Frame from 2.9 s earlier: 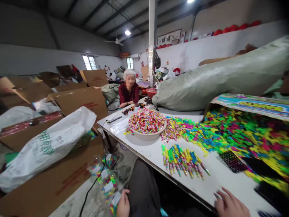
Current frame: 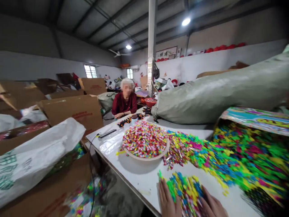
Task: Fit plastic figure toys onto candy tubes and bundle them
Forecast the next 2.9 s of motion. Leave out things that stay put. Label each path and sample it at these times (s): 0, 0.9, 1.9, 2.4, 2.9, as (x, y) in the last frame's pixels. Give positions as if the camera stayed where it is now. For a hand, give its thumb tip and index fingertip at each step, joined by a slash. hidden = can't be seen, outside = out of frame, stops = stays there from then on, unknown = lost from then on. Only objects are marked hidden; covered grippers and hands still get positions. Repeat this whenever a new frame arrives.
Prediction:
bunch of assembled figure-topped candy tubes: (186, 193) (184, 199) (193, 202) (198, 197) (195, 200)
left hand: (175, 196)/(164, 182) (178, 202)/(169, 186) (180, 190)/(167, 176) (197, 205)/(179, 184) (203, 212)/(178, 186)
right hand: (203, 199)/(201, 188) (181, 153)/(182, 152) (232, 204)/(227, 206) (220, 206)/(218, 210) (229, 199)/(224, 199)

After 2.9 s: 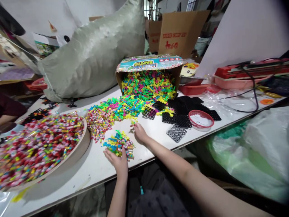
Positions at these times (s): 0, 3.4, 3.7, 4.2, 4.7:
bunch of assembled figure-topped candy tubes: (119, 145) (128, 138) stops
yellow plastic figure toy: hidden (133, 111) (94, 171) outside outside
candy tube with red cap: hidden hidden hidden (73, 141) (52, 155)
left hand: (124, 147)/(106, 148) (157, 145)/(161, 144) (99, 166)/(100, 158) outside/(45, 204) outside
right hand: (134, 126)/(133, 127) (131, 112)/(132, 113) (100, 168)/(97, 167) (70, 141)/(70, 137) (44, 160)/(48, 154)

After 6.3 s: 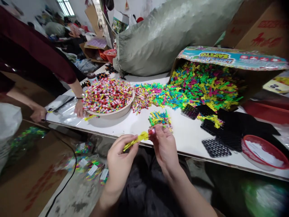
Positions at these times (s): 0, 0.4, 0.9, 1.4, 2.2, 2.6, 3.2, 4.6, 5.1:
yellow plastic figure toy: (137, 140) (133, 138) (129, 138) (128, 139) (136, 142) (176, 119) (172, 118) stops
candy tube with red cap: (154, 130) (150, 130) (144, 133) (142, 134) (151, 141) (181, 125) (173, 127) stops
yellow plastic figure toy: hidden hidden hidden hidden hidden hidden hidden (140, 138) (114, 138)
left hand: (137, 142)/(138, 138) (133, 140)/(133, 139) (131, 137)/(129, 134) (132, 137)/(130, 137) (135, 145)/(135, 133) (148, 122)/(149, 119) (147, 122)/(147, 119) (145, 139)/(146, 137) (116, 139)/(120, 136)
right hand: (157, 125)/(156, 128) (149, 128)/(150, 130) (142, 129)/(143, 129) (139, 131)/(141, 132) (147, 140)/(146, 140) (180, 123)/(180, 122) (183, 122)/(182, 118) (140, 141)/(137, 135) (115, 102)/(116, 98)

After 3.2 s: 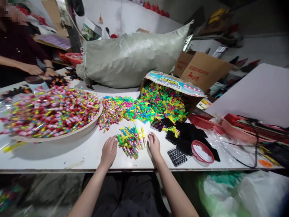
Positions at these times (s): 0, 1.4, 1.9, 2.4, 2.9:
yellow plastic figure toy: hidden (106, 166) (63, 176) (30, 199) (97, 178)
candy tube with red cap: hidden hidden (77, 119) (75, 173) (121, 167)
left hand: (116, 141)/(117, 136) (113, 165)/(114, 161) (66, 177)/(74, 170) (48, 192)/(48, 181) (102, 180)/(103, 172)
right hand: (152, 136)/(151, 132) (105, 173)/(101, 165) (73, 120)/(74, 115) (70, 181)/(73, 169) (114, 173)/(115, 164)

